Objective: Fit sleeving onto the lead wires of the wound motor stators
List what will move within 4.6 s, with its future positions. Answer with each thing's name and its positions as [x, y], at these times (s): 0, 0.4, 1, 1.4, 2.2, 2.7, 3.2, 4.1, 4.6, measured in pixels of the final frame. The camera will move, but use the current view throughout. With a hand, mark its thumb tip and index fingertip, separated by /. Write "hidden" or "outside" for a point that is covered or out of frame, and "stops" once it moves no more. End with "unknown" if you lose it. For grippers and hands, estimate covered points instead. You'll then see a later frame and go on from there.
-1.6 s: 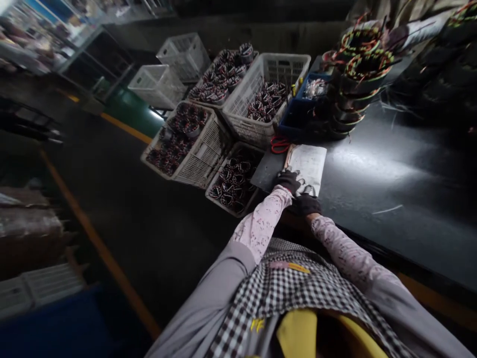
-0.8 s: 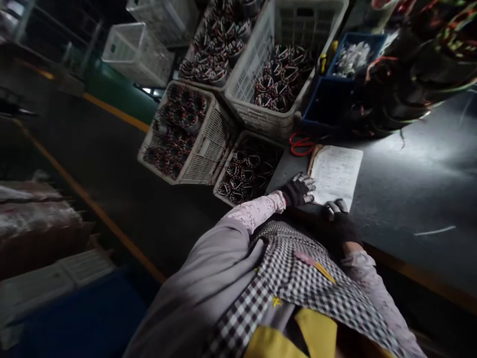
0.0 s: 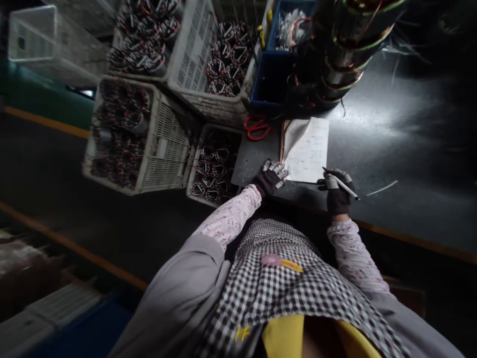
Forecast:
white paper notebook: [306, 150] [305, 149] [309, 144] stops
white pen: [341, 184] [321, 186] [298, 189] [298, 187] [312, 183] [316, 182] [320, 182] [317, 182] [315, 182]
left hand: [282, 181]/[287, 173] [279, 179]/[283, 173] [285, 177]/[286, 169] [285, 175]/[285, 168] [290, 174]/[289, 163] [289, 174]/[287, 162] stops

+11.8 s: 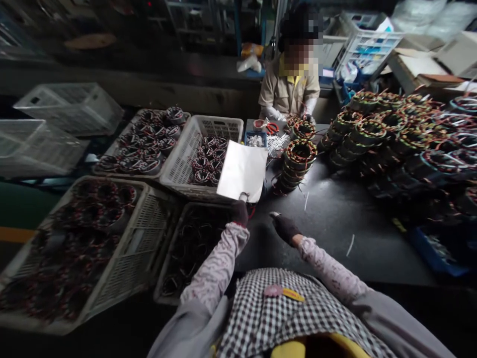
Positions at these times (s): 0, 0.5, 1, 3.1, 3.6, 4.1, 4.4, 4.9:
wound motor stator: hidden hidden hidden [427, 200] [379, 211] [379, 240] [360, 236] [359, 237]
yellow-handled pick tool: hidden [398, 224] [398, 224] [432, 266] [420, 255] [409, 243] [402, 236] [393, 241]
right hand: [276, 223]/[268, 214] [316, 248]/[310, 240] [343, 241]/[338, 239] [431, 267]/[420, 268] unknown

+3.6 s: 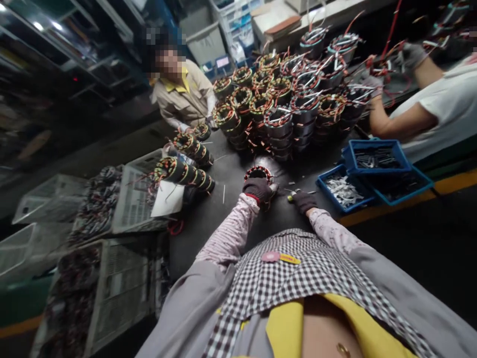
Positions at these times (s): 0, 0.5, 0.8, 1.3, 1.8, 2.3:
wound motor stator: [260, 182] [245, 213] [246, 212] [247, 213] [257, 204] [263, 205]
yellow-handled pick tool: [318, 200] [303, 195] [294, 192] [271, 205] [280, 209] [291, 214]
left hand: [274, 187]/[266, 186] [240, 217]/[246, 208] [259, 226]/[250, 216] [259, 224]/[250, 217] [250, 192]/[256, 190] [270, 218]/[269, 210]

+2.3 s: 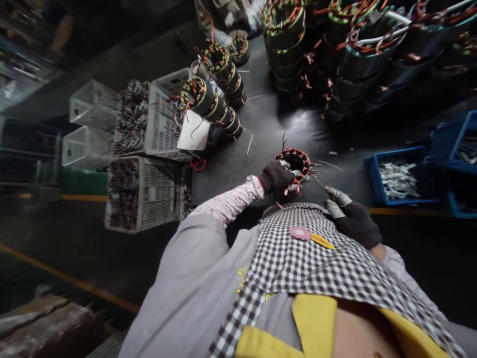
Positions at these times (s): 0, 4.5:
yellow-handled pick tool: [325, 189] [358, 173]
left hand: [296, 186]/[296, 176] [307, 179]/[309, 166]
right hand: [326, 200]/[321, 187] [406, 137]/[397, 135]

